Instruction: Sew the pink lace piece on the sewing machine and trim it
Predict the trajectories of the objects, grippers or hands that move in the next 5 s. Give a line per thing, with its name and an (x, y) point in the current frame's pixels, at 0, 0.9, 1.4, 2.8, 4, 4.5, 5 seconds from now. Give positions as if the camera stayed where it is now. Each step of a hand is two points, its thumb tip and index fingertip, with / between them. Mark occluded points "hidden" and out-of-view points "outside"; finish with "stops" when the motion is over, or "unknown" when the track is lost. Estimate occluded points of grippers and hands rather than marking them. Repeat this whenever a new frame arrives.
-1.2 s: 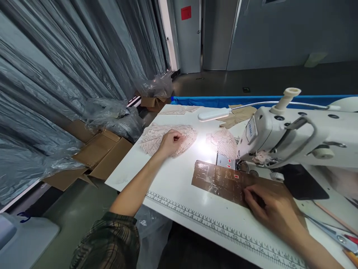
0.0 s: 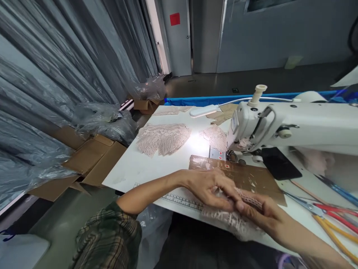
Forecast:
pink fringed lace piece: (232, 214) (235, 180) (220, 181) (212, 172) (212, 171) (213, 171) (213, 175)
left hand: (233, 214)/(241, 215) (220, 183)/(226, 174) (215, 163)/(216, 156) (213, 166)/(207, 152) (212, 164)/(203, 149) (210, 160)/(207, 149) (221, 173)/(223, 169)
right hand: (234, 207)/(222, 205) (248, 169)/(257, 177) (223, 164)/(218, 161) (232, 174)/(222, 166) (232, 182)/(220, 175) stops

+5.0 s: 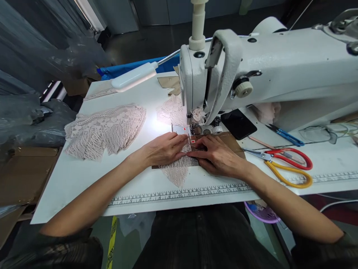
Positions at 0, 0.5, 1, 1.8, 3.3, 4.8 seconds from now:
pink fringed lace piece: (177, 161) (181, 159) (182, 153) (183, 151) (182, 140) (178, 140)
left hand: (186, 155)/(190, 149) (190, 153)/(189, 141) (188, 150)/(190, 136) (192, 148)/(191, 136) unknown
right hand: (199, 160)/(186, 157) (199, 156)/(189, 153) (200, 152)/(190, 149) (201, 153)/(191, 148) (204, 145)/(195, 138) (200, 165)/(191, 164)

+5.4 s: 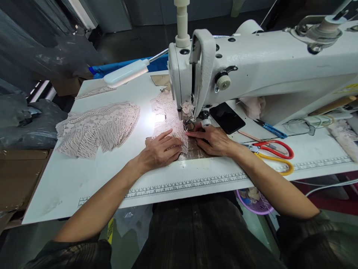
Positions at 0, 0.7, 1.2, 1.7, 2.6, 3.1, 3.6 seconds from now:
pink fringed lace piece: (171, 134) (171, 135) (172, 131) (169, 129) (168, 125) (166, 120) (166, 119)
left hand: (180, 151)/(181, 152) (183, 153)/(183, 154) (183, 156)/(185, 155) (181, 153)/(184, 148) (183, 149)/(186, 137) (183, 147)/(185, 132) (185, 147)/(183, 130)
right hand: (197, 140)/(185, 136) (197, 142)/(184, 139) (196, 146)/(185, 144) (194, 143)/(184, 138) (196, 142)/(185, 135) (193, 140)/(185, 133) (200, 121)/(198, 132)

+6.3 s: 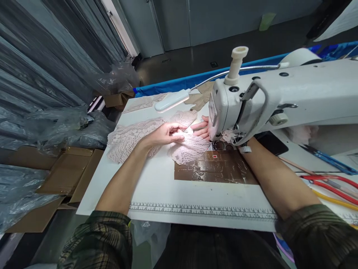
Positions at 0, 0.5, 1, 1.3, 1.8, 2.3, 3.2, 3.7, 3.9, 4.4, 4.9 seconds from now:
pink fringed lace piece: (189, 148) (190, 149) (191, 150) (190, 152) (189, 153) (192, 152) (192, 158) (191, 160) (190, 160) stops
pink fringed lace piece: (180, 120) (182, 121) (184, 121) (182, 128) stops
scissors with red and yellow handles: (327, 191) (327, 191) (327, 191) (327, 191) (327, 191) (327, 191) (317, 196) (249, 167) (235, 161) (229, 158) (229, 159)
left hand: (185, 138)/(188, 131) (188, 139)/(187, 133) (183, 139)/(182, 142) (179, 149)/(177, 156) (178, 149)/(171, 157) (188, 145)/(191, 136) (211, 150)/(207, 138) (207, 154)/(207, 143) (207, 153)/(206, 142) stops

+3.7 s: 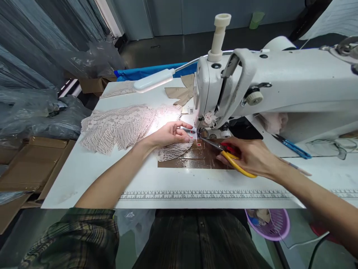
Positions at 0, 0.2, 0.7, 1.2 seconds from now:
scissors with red and yellow handles: (228, 153) (215, 148) (210, 146) (210, 146)
right hand: (217, 158)/(221, 149) (206, 154)/(219, 146) (202, 153)/(209, 143) (204, 153)/(209, 147)

